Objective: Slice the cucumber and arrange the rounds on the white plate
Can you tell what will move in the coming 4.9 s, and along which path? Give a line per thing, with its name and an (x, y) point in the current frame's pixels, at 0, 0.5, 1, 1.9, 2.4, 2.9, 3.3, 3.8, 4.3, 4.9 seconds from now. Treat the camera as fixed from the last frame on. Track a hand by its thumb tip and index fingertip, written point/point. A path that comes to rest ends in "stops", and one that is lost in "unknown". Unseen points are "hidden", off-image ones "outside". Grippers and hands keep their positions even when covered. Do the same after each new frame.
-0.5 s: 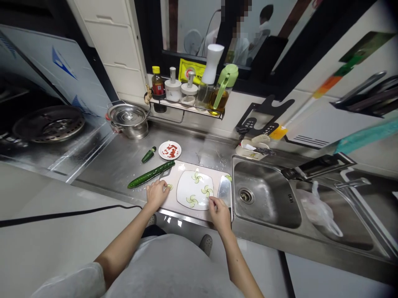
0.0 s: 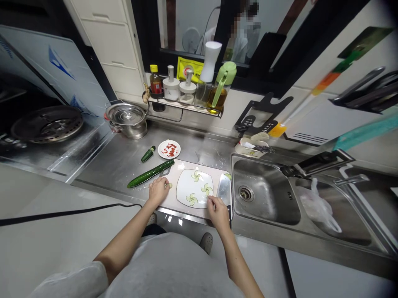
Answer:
thin cucumber slice: (170, 185) (168, 182) (168, 181) (167, 180) (175, 181) (180, 182) (181, 182) (182, 180) (183, 182) (182, 184)
left hand: (168, 184)/(168, 184) (166, 182)/(166, 182) (168, 180)/(166, 180) (166, 178)/(168, 172) (174, 176)/(175, 175) (182, 179)/(179, 180) (182, 180)/(182, 178) (182, 180)/(182, 173) (182, 179)/(182, 173) (180, 182)/(184, 177)
right hand: (209, 199)/(206, 197) (203, 193)/(199, 191) (186, 187)/(183, 184) (175, 179)/(173, 179) (180, 179)/(179, 181) (181, 181)/(181, 182) (183, 181)/(182, 182) (185, 181)/(184, 182) (184, 182)/(185, 184) (183, 184)/(184, 186)

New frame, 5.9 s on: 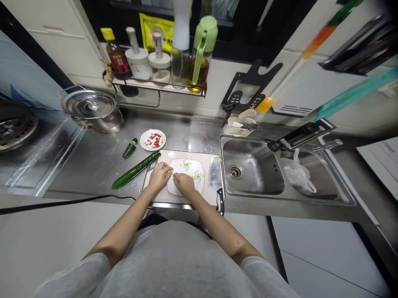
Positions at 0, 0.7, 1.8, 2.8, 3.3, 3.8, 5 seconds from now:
thin cucumber slice: hidden hidden hidden (160, 181) (165, 178) (175, 177) (180, 178)
left hand: (171, 172)/(173, 169) (171, 172)/(173, 169) (171, 170)/(173, 168) (160, 181)/(157, 178) (165, 177)/(162, 175) (176, 179)/(173, 170) (176, 179)/(177, 176)
right hand: (175, 177)/(174, 177) (175, 177)/(173, 174) (174, 177)/(173, 173) (197, 176)/(194, 175) (196, 176)/(194, 175) (177, 176)/(178, 178) (181, 175)/(180, 179)

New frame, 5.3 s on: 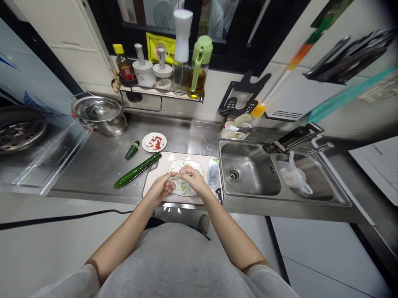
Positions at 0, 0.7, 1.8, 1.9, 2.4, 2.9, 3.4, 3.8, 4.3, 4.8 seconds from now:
left hand: (174, 171)/(178, 173) (177, 179)/(175, 168) (170, 174)/(171, 173) (170, 174)/(171, 173) (170, 172)/(171, 172) (172, 172)/(171, 171) (171, 172)/(170, 172) (172, 172)/(170, 172) (173, 171)/(172, 172) (158, 156)/(157, 155)
right hand: (179, 174)/(179, 177) (179, 178)/(179, 181) (177, 170)/(175, 172) (177, 170)/(175, 172) (176, 170)/(175, 171) (177, 170)/(177, 170) (178, 171)/(179, 171) (178, 171)/(179, 171) (184, 167)/(183, 168) (200, 171)/(198, 172)

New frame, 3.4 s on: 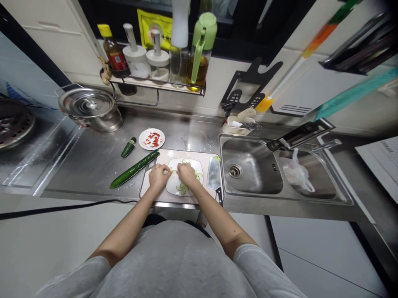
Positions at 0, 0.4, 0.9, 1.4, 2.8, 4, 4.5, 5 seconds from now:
left hand: (170, 171)/(169, 171) (170, 171)/(169, 171) (171, 170)/(171, 171) (155, 155)/(155, 154) (158, 133)/(157, 133) (184, 168)/(182, 163) (178, 159)/(177, 156) (183, 162)/(182, 159)
right hand: (177, 170)/(178, 170) (177, 170)/(178, 170) (183, 166)/(182, 167) (200, 171)/(198, 172) (203, 171)/(201, 173) (186, 169)/(184, 170) (189, 162)/(188, 164) (187, 162)/(187, 164)

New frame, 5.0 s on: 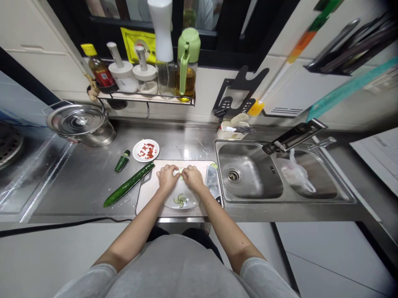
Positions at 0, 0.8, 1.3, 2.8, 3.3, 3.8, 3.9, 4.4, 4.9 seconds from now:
small red chili piece: hidden hidden hidden hidden hidden (145, 147) (147, 147) (170, 163) (191, 178)
left hand: (179, 172)/(177, 169) (180, 173)/(179, 170) (180, 173)/(178, 170) (143, 152)/(143, 152) (144, 148)/(145, 148) (147, 146)/(147, 147) (149, 146)/(148, 147) (171, 164)/(169, 159) (190, 179)/(190, 171)
right hand: (183, 173)/(183, 174) (184, 173)/(183, 174) (184, 172)/(183, 173) (196, 184)/(193, 185) (195, 183)/(193, 184) (196, 184)/(194, 185) (196, 184)/(194, 186) (192, 177)/(189, 178) (193, 178)/(192, 179)

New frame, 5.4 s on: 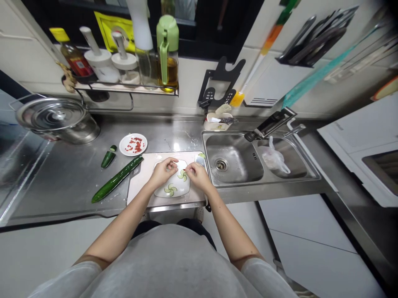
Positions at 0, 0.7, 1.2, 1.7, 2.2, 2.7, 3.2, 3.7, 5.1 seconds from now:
left hand: (177, 169)/(178, 162) (180, 173)/(181, 170) (181, 173)/(183, 171) (182, 173)/(183, 170) (180, 170)/(181, 168) (168, 157)/(168, 155) (133, 143)/(133, 141) (129, 141)/(131, 140) (134, 138)/(137, 139)

